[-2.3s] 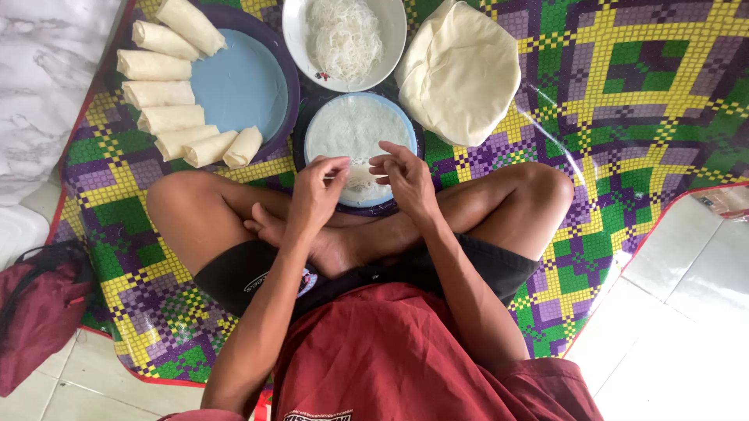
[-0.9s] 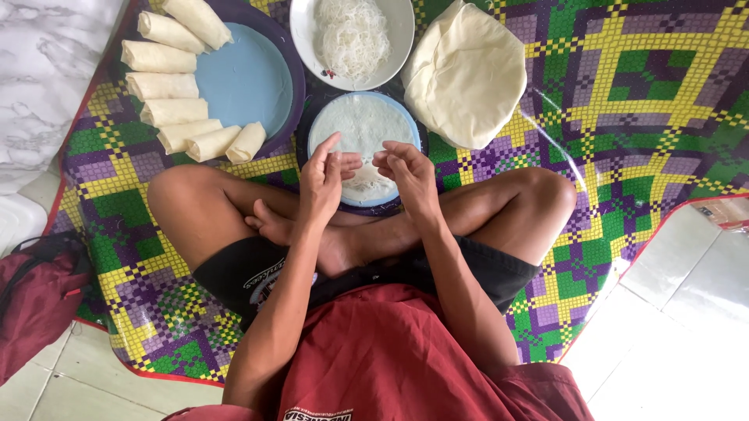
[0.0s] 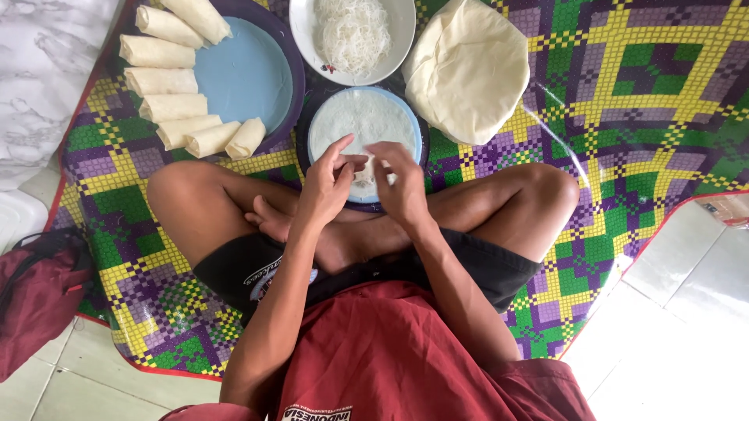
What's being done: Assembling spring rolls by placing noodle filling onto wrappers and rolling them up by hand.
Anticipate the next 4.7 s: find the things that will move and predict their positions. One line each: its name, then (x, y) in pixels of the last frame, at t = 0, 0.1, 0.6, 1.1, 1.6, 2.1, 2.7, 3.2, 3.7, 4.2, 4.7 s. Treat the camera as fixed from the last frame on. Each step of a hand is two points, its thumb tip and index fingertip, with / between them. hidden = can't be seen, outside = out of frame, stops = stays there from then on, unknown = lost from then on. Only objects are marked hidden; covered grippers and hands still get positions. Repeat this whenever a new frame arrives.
left hand: (348, 168)/(353, 135) (350, 165)/(354, 134) (346, 161)/(352, 124) (356, 163)/(356, 132) (328, 159)/(334, 141) (327, 160)/(333, 144) (317, 143)/(309, 122) (328, 137)/(325, 131) (323, 150)/(312, 126) (319, 146)/(306, 127) (323, 150)/(305, 141)
right hand: (373, 159)/(365, 148) (387, 164)/(373, 157) (364, 167)/(359, 156) (376, 159)/(367, 165) (392, 174)/(395, 165) (394, 172)/(404, 175) (415, 146)/(417, 124) (412, 142)/(414, 143) (412, 149)/(421, 129) (410, 153)/(417, 131) (405, 155)/(408, 153)

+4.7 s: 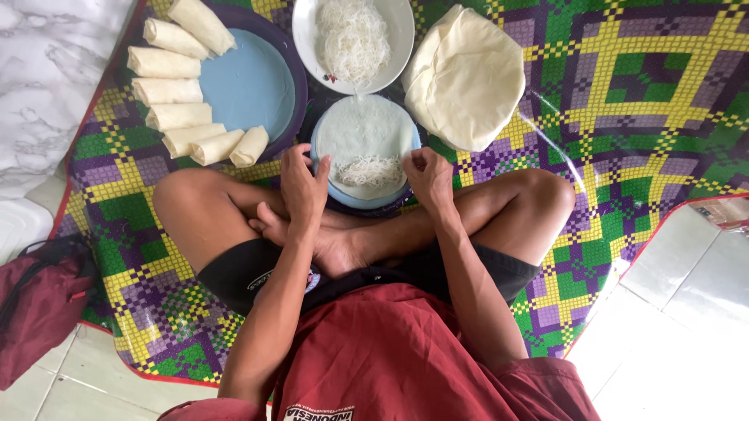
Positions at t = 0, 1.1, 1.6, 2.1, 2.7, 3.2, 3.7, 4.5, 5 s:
small portion of white noodle filling: (370, 173) (370, 173) (370, 173) (370, 173) (370, 171) (371, 174) (370, 174) (351, 174) (363, 175)
left hand: (325, 155)/(308, 147) (337, 157)/(330, 154) (325, 157)/(322, 161) (329, 163)/(324, 164) (352, 169)/(347, 144) (361, 187)/(362, 163) (357, 174)/(351, 171) (333, 154)/(332, 144) (347, 161)/(341, 155)
right hand: (405, 160)/(408, 158) (398, 154)/(406, 141) (407, 153)/(405, 156) (411, 157)/(411, 158) (398, 166)/(393, 143) (384, 189)/(378, 158) (392, 162)/(389, 154) (358, 191)/(356, 167) (377, 186)/(371, 154)

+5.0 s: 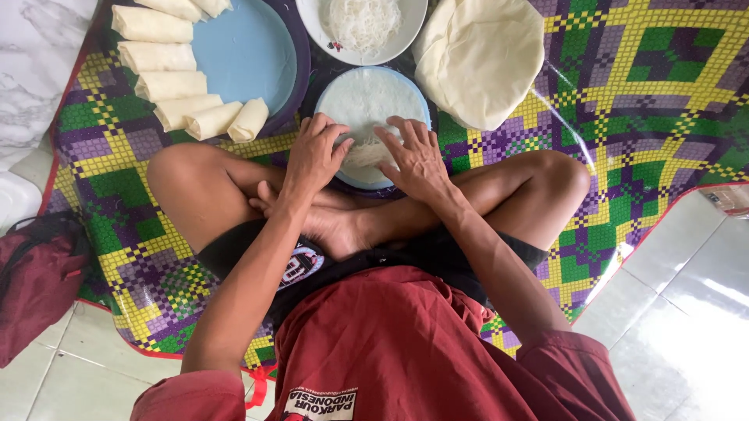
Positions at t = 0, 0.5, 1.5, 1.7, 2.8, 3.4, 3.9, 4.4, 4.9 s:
left hand: (351, 138)/(345, 133) (350, 137)/(344, 131) (364, 142)/(352, 140) (347, 103)/(350, 93) (335, 45)/(337, 24) (331, 47)/(332, 24) (333, 46)/(334, 21) (337, 39)/(335, 13) (386, 35)/outside
right hand: (382, 166)/(377, 131) (381, 173)/(375, 138) (387, 136)/(382, 130) (383, 108)/(384, 91) (360, 50)/(374, 41) (366, 48)/(372, 55) (391, 2)/(385, 6) outside outside

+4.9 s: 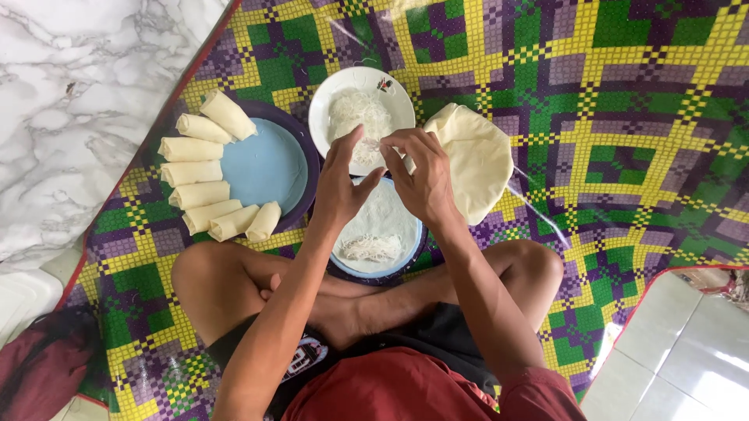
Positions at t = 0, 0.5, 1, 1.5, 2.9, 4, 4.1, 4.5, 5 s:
left hand: (385, 167)/(361, 125) (345, 240)/(348, 215) (351, 246)/(367, 226) (348, 239)/(362, 222) (363, 261)/(363, 236) (333, 229)/(321, 226) (332, 230)/(320, 225) (337, 230)/(330, 224) (338, 239)/(328, 217)
right hand: (386, 145)/(381, 145) (374, 235)/(371, 236) (393, 251)/(394, 253) (391, 256)/(391, 256) (384, 268)/(383, 241) (418, 232)/(421, 223) (414, 232)/(421, 226) (411, 228)/(411, 227) (410, 238)/(415, 217)

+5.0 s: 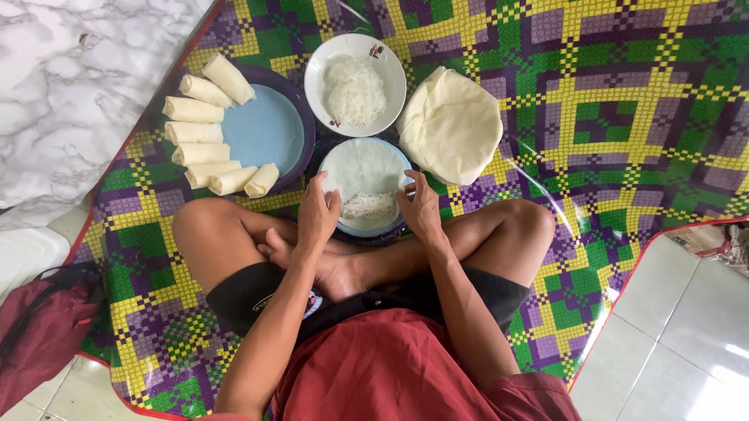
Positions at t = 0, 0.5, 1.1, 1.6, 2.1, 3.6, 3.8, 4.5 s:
left hand: (333, 188)/(323, 170) (328, 198)/(313, 176) (331, 178)/(306, 166) (322, 189)/(302, 174) (339, 196)/(319, 169) (348, 200)/(347, 194) (351, 198)/(350, 193) (365, 196)/(364, 191)
right hand: (403, 192)/(407, 171) (404, 193)/(408, 192) (404, 183)/(405, 191) (403, 182)/(401, 191) (398, 187)/(398, 186) (390, 200)/(393, 199) (377, 200)/(378, 199) (371, 205)/(371, 203)

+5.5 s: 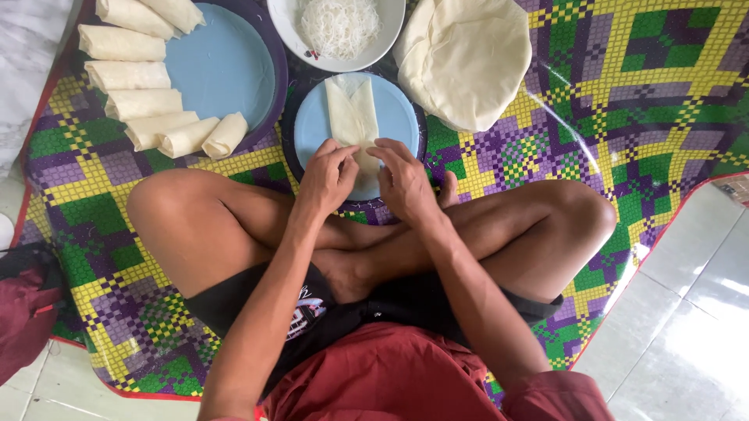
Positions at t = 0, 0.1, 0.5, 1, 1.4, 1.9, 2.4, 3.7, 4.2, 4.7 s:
left hand: (351, 157)/(357, 148) (349, 162)/(359, 148) (339, 167)/(356, 150) (338, 176)/(351, 156) (344, 176)/(352, 157) (347, 173)/(356, 159) (352, 162)/(355, 156) (347, 140)/(346, 149) (344, 139)/(340, 136) (343, 143)/(354, 136)
right hand: (389, 167)/(369, 152) (394, 169)/(372, 157) (387, 179)/(357, 167) (383, 178)/(363, 165) (378, 178)/(366, 164) (375, 174)/(366, 165) (370, 156)/(365, 154) (367, 136)/(367, 135) (366, 133)/(369, 126) (360, 139)/(366, 143)

